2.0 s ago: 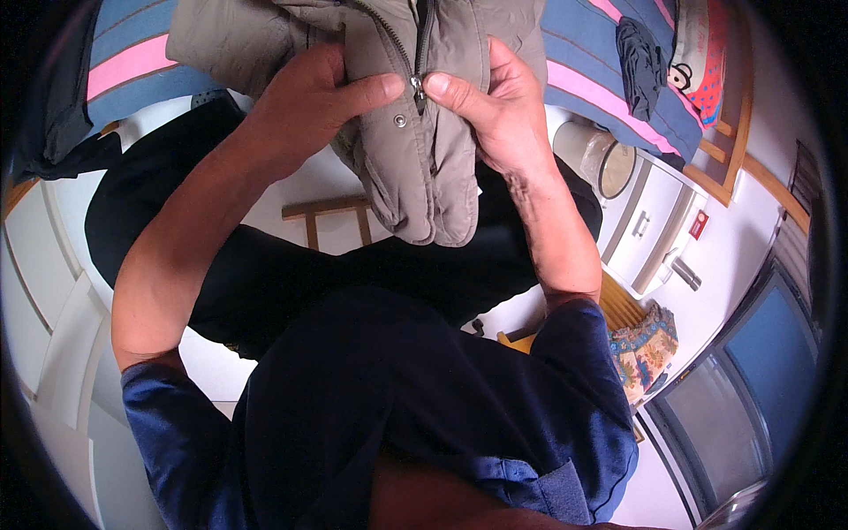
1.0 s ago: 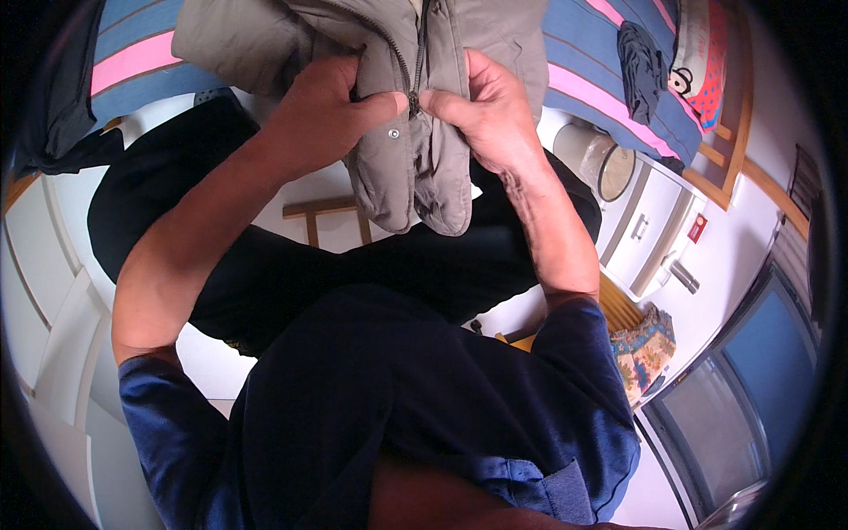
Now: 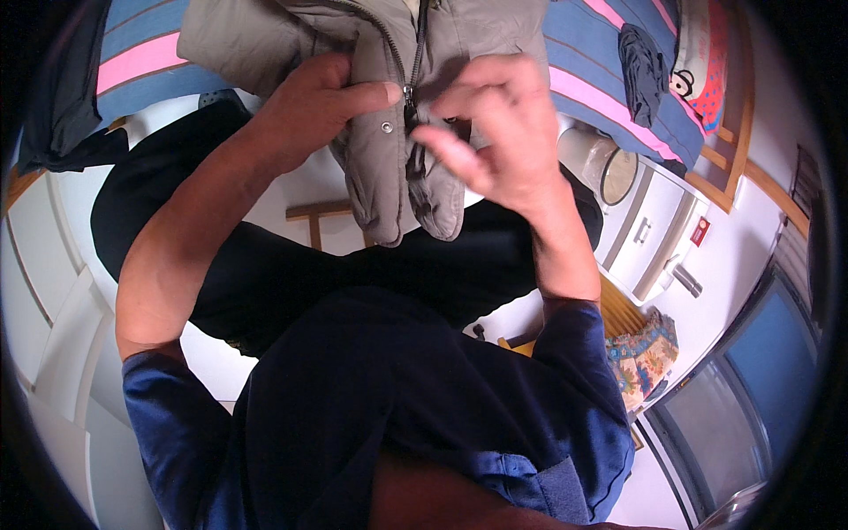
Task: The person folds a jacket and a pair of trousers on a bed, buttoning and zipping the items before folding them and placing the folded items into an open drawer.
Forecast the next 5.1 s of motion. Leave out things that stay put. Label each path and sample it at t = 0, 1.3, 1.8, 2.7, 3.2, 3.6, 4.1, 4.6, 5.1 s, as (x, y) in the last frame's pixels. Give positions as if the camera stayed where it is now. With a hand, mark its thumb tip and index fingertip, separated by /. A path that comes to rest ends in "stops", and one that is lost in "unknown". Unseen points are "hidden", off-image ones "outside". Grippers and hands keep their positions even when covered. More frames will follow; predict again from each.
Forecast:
gray-beige jacket: (400, 56) (398, 31) outside outside outside outside outside outside outside
left hand: (389, 96)/(389, 91) (406, 110)/(395, 106) (357, 67)/(331, 74) unknown
right hand: (434, 125)/(448, 94) (460, 2)/outside (546, 55)/(549, 46) (498, 22)/(519, 18) (343, 88)/(341, 70) (324, 96)/(327, 87) (304, 94)/(307, 85) (313, 87)/(301, 61) (327, 89)/(327, 80)

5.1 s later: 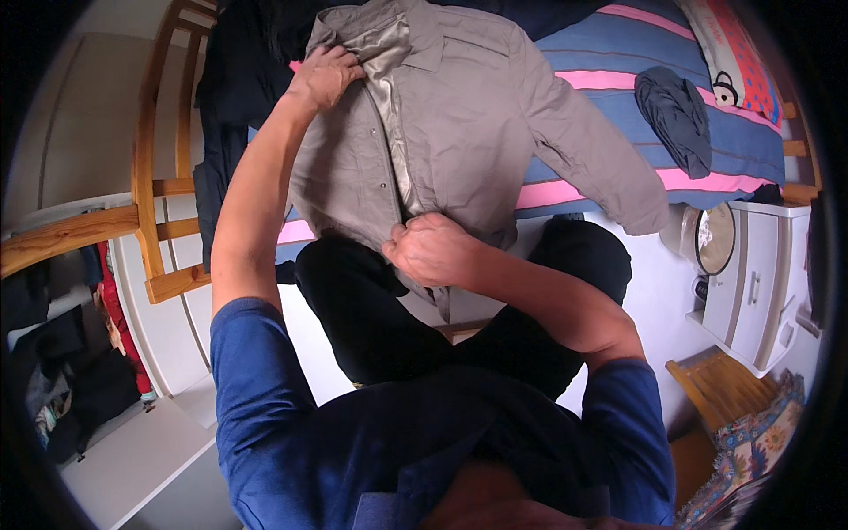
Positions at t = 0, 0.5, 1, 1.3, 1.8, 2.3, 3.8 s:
gray-beige jacket: (417, 132) (404, 151) (397, 198) (389, 211) (397, 195) (395, 181) (409, 159)
left hand: (338, 82)/(358, 72) (352, 76)/(346, 71) (440, 264)/(422, 252) (428, 271)/(418, 261) (436, 261)/(425, 251) (446, 264)/(431, 259) (434, 262)/(429, 258)
right hand: (405, 260)/(405, 253) (419, 265)/(420, 257) (428, 242)/(428, 235) (420, 238)/(416, 230) (428, 249)/(424, 239) (421, 192)/(421, 184) (475, 66)/(478, 40)

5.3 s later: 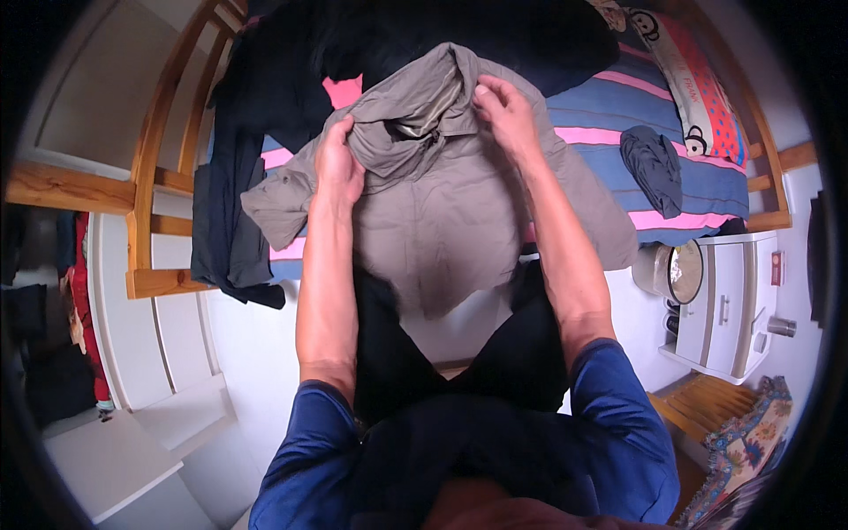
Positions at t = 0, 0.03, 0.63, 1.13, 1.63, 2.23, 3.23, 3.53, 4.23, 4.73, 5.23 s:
gray-beige jacket: (431, 183) (429, 182) (420, 201) (426, 200) (422, 208) (416, 316) (302, 388) (392, 152) (420, 146) (412, 146) (408, 149)
left hand: (348, 116)/(364, 109) (345, 120)/(363, 112) (300, 132)/(330, 109) (326, 142)/(339, 116) (358, 150)/(335, 111) (349, 278)/(336, 175) unknown
right hand: (478, 90)/(479, 83) (477, 87)/(477, 81) (527, 92)/(498, 81) (495, 134)/(495, 77) (516, 143)/(519, 115) (640, 277)/(664, 253) unknown

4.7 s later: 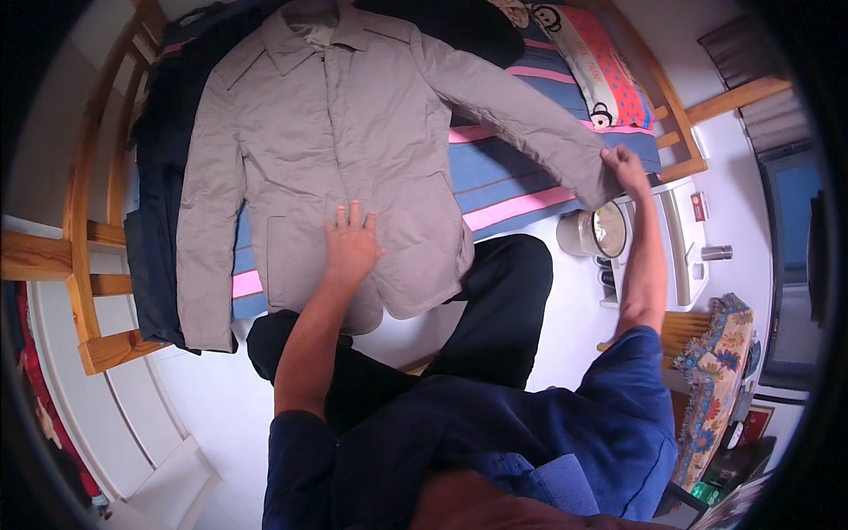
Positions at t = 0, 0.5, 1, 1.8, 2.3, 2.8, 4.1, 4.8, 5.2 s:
gray-beige jacket: (344, 162) (345, 164) (344, 159) (338, 152) (342, 156) (319, 187) (345, 166) stops
left hand: (381, 251)/(369, 212) (383, 247)/(372, 214) (279, 170)/(291, 172) (264, 152)/(259, 153) (272, 136)/(271, 134) (242, 176)/(253, 178) (258, 218)/(239, 212) (391, 168)/(397, 159) (266, 140)/(226, 123)
right hand: (601, 152)/(611, 163) (622, 85)/(611, 88) (447, 103)/(447, 101) (427, 63)/(430, 37) (394, 92)/(408, 63) (303, 176)/(280, 161) (330, 134)/(315, 118) (430, 108)/(440, 97) (424, 95)/(440, 97)

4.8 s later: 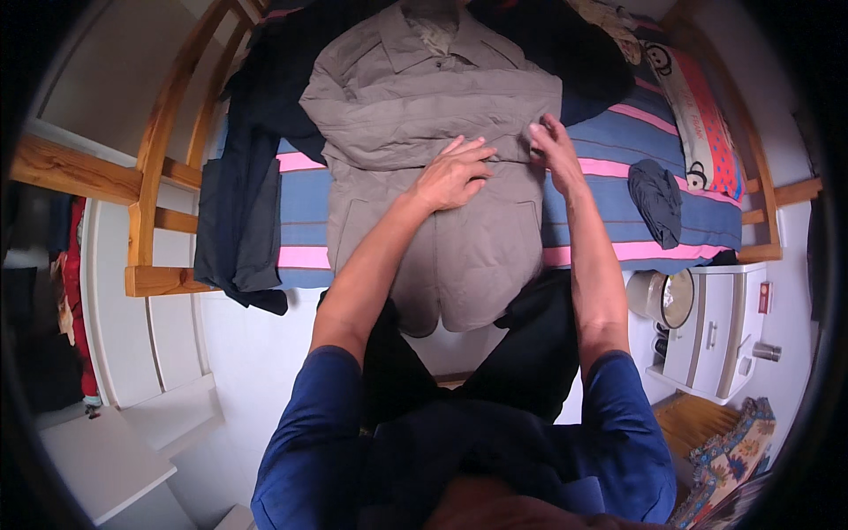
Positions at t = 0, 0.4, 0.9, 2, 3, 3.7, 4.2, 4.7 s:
gray-beige jacket: (435, 159) (435, 161) (437, 179) (434, 211) (451, 271) (438, 298) (443, 305) (447, 318)
left hand: (481, 182)/(489, 174) (361, 124)/(322, 98) (359, 142)/(333, 143) (302, 253)/(308, 259) (303, 326)/(330, 316) (320, 357)/(329, 340) (301, 366)/(306, 351) (321, 399)/(320, 377)
right hand: (532, 130)/(543, 119) (527, 114)/(544, 120) (532, 130)/(548, 139) (576, 229)/(574, 234) (608, 313)/(581, 315) (538, 373)/(570, 344) (580, 339)/(579, 342) (568, 367)/(569, 358)

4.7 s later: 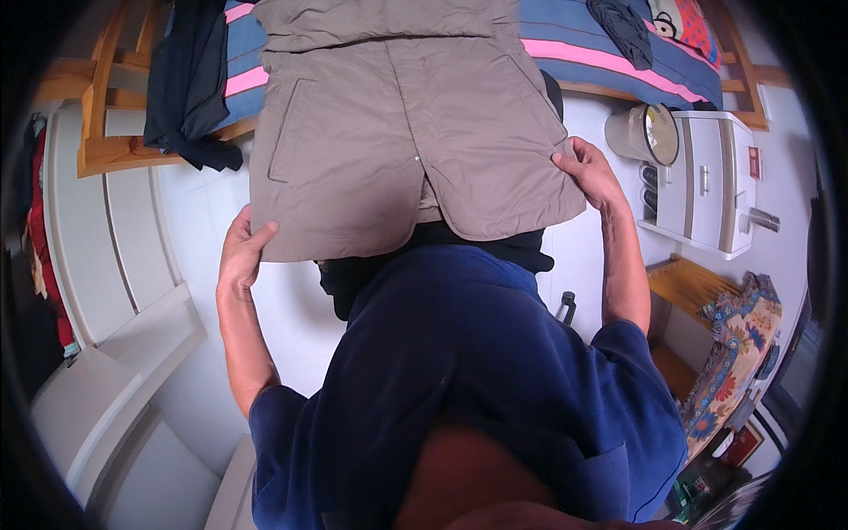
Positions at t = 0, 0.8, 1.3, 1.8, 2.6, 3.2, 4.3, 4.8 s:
gray-beige jacket: (404, 99) outside (383, 7) (383, 33) (386, 35) (425, 163) (414, 154) (416, 158)
left hand: (274, 221)/(272, 200) (180, 25)/(201, 7) (279, 50)/(257, 60) (267, 67)/(257, 80) (278, 39)/(275, 58) (302, 193)/(291, 194) (349, 34)/(358, 41) (319, 18)/(321, 30)
right hand: (554, 156)/(553, 151) outside (492, 21)/(520, 14) (514, 37)/(525, 52) (488, 2)/(517, 8) (547, 168)/(556, 143) (513, 112)/(518, 109) (423, 14)/(432, 1)

